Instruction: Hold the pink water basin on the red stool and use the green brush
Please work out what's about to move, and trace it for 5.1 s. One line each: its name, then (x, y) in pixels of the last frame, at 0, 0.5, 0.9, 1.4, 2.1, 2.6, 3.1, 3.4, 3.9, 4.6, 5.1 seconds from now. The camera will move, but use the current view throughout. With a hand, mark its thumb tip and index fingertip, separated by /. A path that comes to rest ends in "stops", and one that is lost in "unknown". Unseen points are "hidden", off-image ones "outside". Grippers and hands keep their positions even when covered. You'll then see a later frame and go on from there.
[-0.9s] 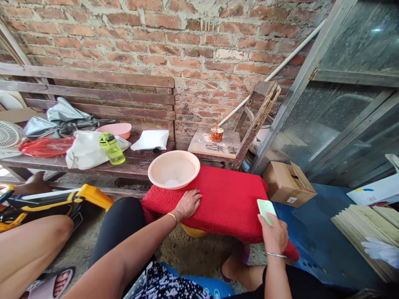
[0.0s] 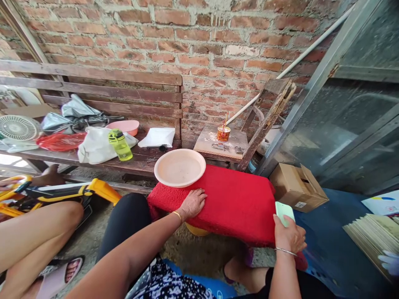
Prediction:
green scrub brush: (285, 214) (293, 221) (294, 225) (263, 213) (298, 232) (278, 222) (292, 229) (284, 225) (249, 207) (270, 217) (263, 216)
right hand: (277, 214)/(285, 216) (284, 217)/(292, 222) (283, 221)/(291, 224) (258, 219)/(262, 217) (289, 231)/(296, 234) (273, 226)/(278, 226) (284, 229)/(290, 232) (276, 226)/(281, 228) (244, 213)/(249, 212) (263, 220)/(268, 221) (257, 222)/(261, 220)

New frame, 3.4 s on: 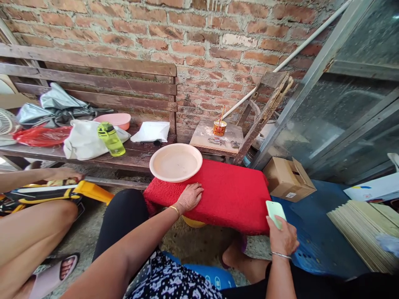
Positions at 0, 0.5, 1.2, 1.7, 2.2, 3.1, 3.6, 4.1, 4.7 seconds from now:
green scrub brush: (276, 213) (244, 199) (263, 207) (257, 207) (249, 203) (234, 197) (222, 184) (218, 186) (234, 180)
left hand: (200, 193)/(204, 191) (200, 193)/(204, 190) (199, 192)/(203, 190) (199, 193)/(204, 190) (201, 193)/(205, 191) (204, 199)/(206, 195) (170, 168)/(175, 167) (183, 179)/(182, 179) (180, 184)/(182, 183)
right hand: (269, 215)/(274, 216) (240, 205)/(244, 203) (258, 210)/(262, 210) (251, 212)/(255, 210) unknown

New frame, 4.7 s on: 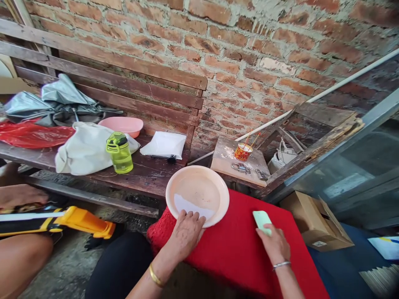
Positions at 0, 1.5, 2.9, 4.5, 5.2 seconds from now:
green scrub brush: (263, 223) (234, 209) (310, 231) (325, 275) outside
right hand: (256, 226)/(260, 225) (235, 219)/(236, 215) (303, 228)/(307, 232) (323, 272)/(324, 277) outside

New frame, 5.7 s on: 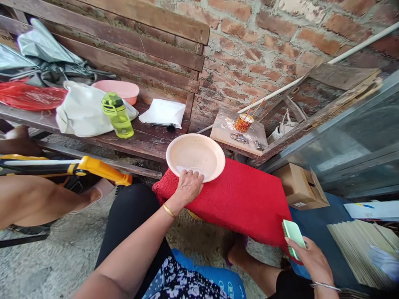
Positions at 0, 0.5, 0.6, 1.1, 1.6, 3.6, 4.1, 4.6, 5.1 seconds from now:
green scrub brush: (288, 239) (275, 240) (252, 238) (266, 241) hidden hidden (304, 264) (284, 245) (298, 259)

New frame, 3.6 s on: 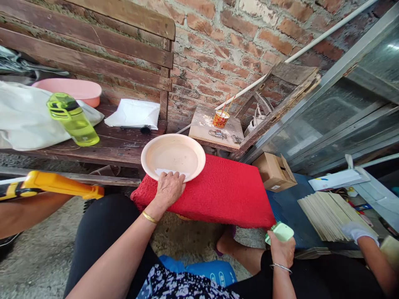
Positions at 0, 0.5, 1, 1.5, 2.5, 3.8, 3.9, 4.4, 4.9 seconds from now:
green scrub brush: hidden (281, 237) (264, 224) (276, 233) (252, 238) (219, 241) (213, 238) (192, 216) (210, 217)

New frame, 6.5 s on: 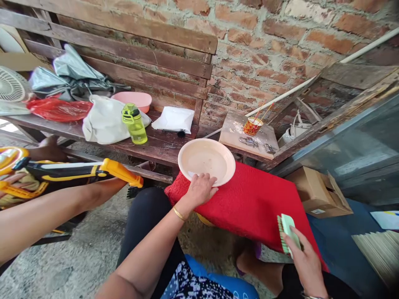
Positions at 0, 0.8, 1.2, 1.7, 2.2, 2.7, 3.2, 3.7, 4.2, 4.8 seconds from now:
green scrub brush: (289, 234) (290, 234) (287, 233) (284, 233) (291, 239) (296, 243) (295, 245) (291, 243) (294, 244) (281, 235)
left hand: (215, 188)/(214, 182) (219, 173)/(213, 175) (246, 193)/(238, 198) (248, 203)/(242, 211) (231, 222)/(221, 195) (231, 218)/(221, 191) (227, 223)/(220, 195) (265, 243)/(256, 211) (252, 240)/(242, 206) (231, 232)/(232, 204)
right hand: (283, 231)/(288, 226) (290, 230)/(289, 227) (288, 230)/(287, 226) (285, 231)/(284, 225) (295, 237)/(291, 230) (300, 243)/(295, 233) (299, 243)/(293, 235) (294, 241)/(288, 233) (298, 243)/(292, 235) (281, 234)/(280, 229)

